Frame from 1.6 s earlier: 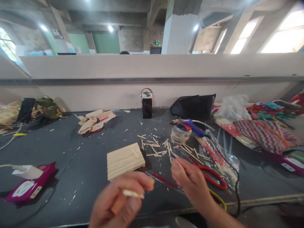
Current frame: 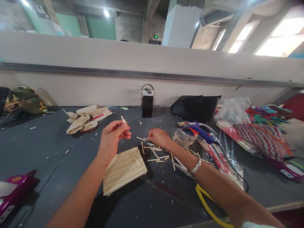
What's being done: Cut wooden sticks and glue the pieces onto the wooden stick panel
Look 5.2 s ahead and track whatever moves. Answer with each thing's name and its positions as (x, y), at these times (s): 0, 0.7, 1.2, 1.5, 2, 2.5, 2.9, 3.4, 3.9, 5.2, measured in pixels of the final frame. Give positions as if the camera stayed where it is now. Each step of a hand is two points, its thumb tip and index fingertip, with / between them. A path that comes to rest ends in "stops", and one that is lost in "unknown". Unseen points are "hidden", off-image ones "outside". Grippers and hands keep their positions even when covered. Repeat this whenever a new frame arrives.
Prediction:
small bunch of wooden sticks: (124, 122) (132, 130) (142, 137) (147, 140) (160, 126) (163, 123) (161, 123) (162, 123) (147, 112) (159, 123)
left hand: (130, 124)/(128, 124) (137, 134)/(135, 133) (147, 143)/(146, 142) (153, 145)/(152, 144) (165, 129)/(165, 130) (168, 125)/(167, 127) (168, 126)/(166, 127) (168, 126)/(166, 128) (152, 116)/(151, 118) (164, 126)/(163, 128)

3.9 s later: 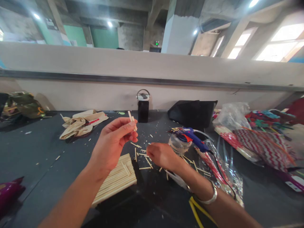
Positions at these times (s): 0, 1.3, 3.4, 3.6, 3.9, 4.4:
scissors with red and yellow handles: (193, 198) (193, 198) hidden hidden (184, 171) (180, 176)
small bunch of wooden sticks: (132, 119) (146, 130) (146, 129) (147, 129) (150, 132) (151, 134)
left hand: (137, 124)/(136, 125) (151, 133)/(150, 135) (149, 132)/(147, 137) (148, 133)/(147, 138) (150, 136)/(149, 139) (152, 140)/(152, 141)
right hand: (153, 154)/(150, 158) (148, 136)/(150, 143) unknown

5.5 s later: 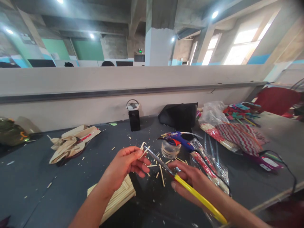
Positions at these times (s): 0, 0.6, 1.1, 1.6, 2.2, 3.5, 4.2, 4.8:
scissors with red and yellow handles: (177, 178) (180, 177) (184, 166) (171, 152) (167, 160) (184, 174) (187, 181) (192, 186)
small bunch of wooden sticks: (143, 150) (144, 152) (141, 146) (151, 155) (152, 156) (141, 148) (145, 153) (148, 156)
left hand: (145, 150)/(146, 157) (147, 152)/(146, 160) (145, 150)/(144, 158) (156, 159)/(154, 167) (155, 158)/(159, 156) (147, 152)/(147, 158) (151, 158)/(150, 165) (153, 160)/(150, 168)
right hand: (173, 186)/(167, 175) (178, 188)/(172, 179) (176, 175)/(174, 162) (156, 155)/(163, 144) (157, 152)/(157, 156) (175, 177)/(174, 169) (179, 190)/(179, 178) (180, 193)/(184, 181)

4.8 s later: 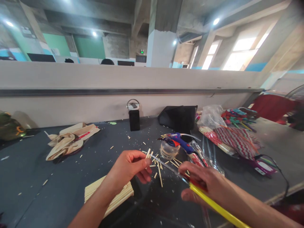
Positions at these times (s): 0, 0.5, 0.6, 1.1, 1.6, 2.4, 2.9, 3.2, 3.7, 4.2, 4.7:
scissors with red and yellow handles: (191, 186) (187, 195) (188, 196) (184, 194) (185, 193) (174, 186) (171, 188) stops
small bunch of wooden sticks: (149, 155) (155, 159) (155, 160) (149, 172) (158, 188) (142, 161) (138, 163) (136, 157) (131, 157) (145, 149) (141, 146)
left hand: (153, 159)/(150, 167) (156, 162)/(154, 166) (158, 161)/(156, 167) (157, 164)/(157, 171) (163, 176)/(165, 185) (158, 157)/(160, 158) (154, 171)/(155, 162) (152, 163)/(151, 160) (156, 173)/(160, 182) (151, 152)/(151, 156) (148, 149)/(150, 155)
right hand: (179, 193)/(183, 181) (174, 197)/(178, 193) (174, 197)/(178, 193) (173, 196)/(175, 193) (176, 200)/(174, 200) (175, 186)/(166, 177) (157, 149)/(158, 152) (144, 153)/(146, 154) (141, 163)/(141, 165) (145, 143)/(146, 147) (143, 142)/(145, 147)

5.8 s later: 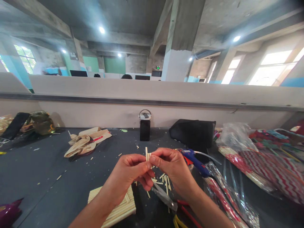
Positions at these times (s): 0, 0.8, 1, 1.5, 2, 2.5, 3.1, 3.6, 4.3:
small bunch of wooden sticks: (147, 155) (148, 155) (148, 155) (148, 155) (148, 155) (148, 156) (92, 179) (87, 200) hidden
left hand: (156, 162)/(155, 170) (153, 163)/(155, 171) (154, 162)/(154, 171) (154, 163)/(154, 172) (153, 164)/(155, 171) (154, 167)/(155, 174) (90, 186)/(88, 194) (83, 202)/(82, 203) (98, 199)/(100, 206)
right hand: (149, 157)/(151, 163) (149, 155)/(152, 163) (149, 155)/(151, 162) (149, 157)/(152, 163) (149, 156)/(152, 163) (149, 158)/(151, 166) (149, 178)/(151, 182) (148, 171)/(150, 173) (176, 181)/(177, 187)

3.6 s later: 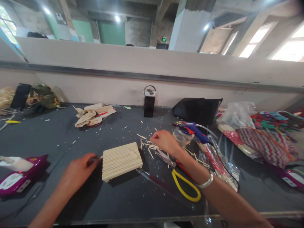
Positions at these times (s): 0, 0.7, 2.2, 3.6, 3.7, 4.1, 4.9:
short wooden stick piece: hidden hidden hidden (158, 123) (158, 123) (158, 125) (150, 127)
left hand: (98, 159)/(97, 160) (114, 151)/(116, 156) (161, 129)/(160, 135) (161, 122)/(159, 131) (159, 121)/(158, 131) (154, 135)/(150, 140) (148, 124)/(148, 130)
right hand: (152, 139)/(154, 141) (177, 146)/(177, 151) (174, 140)/(171, 143) (158, 115)/(158, 123) (159, 115)/(158, 123) (156, 120)/(155, 125) (147, 125)/(148, 130)

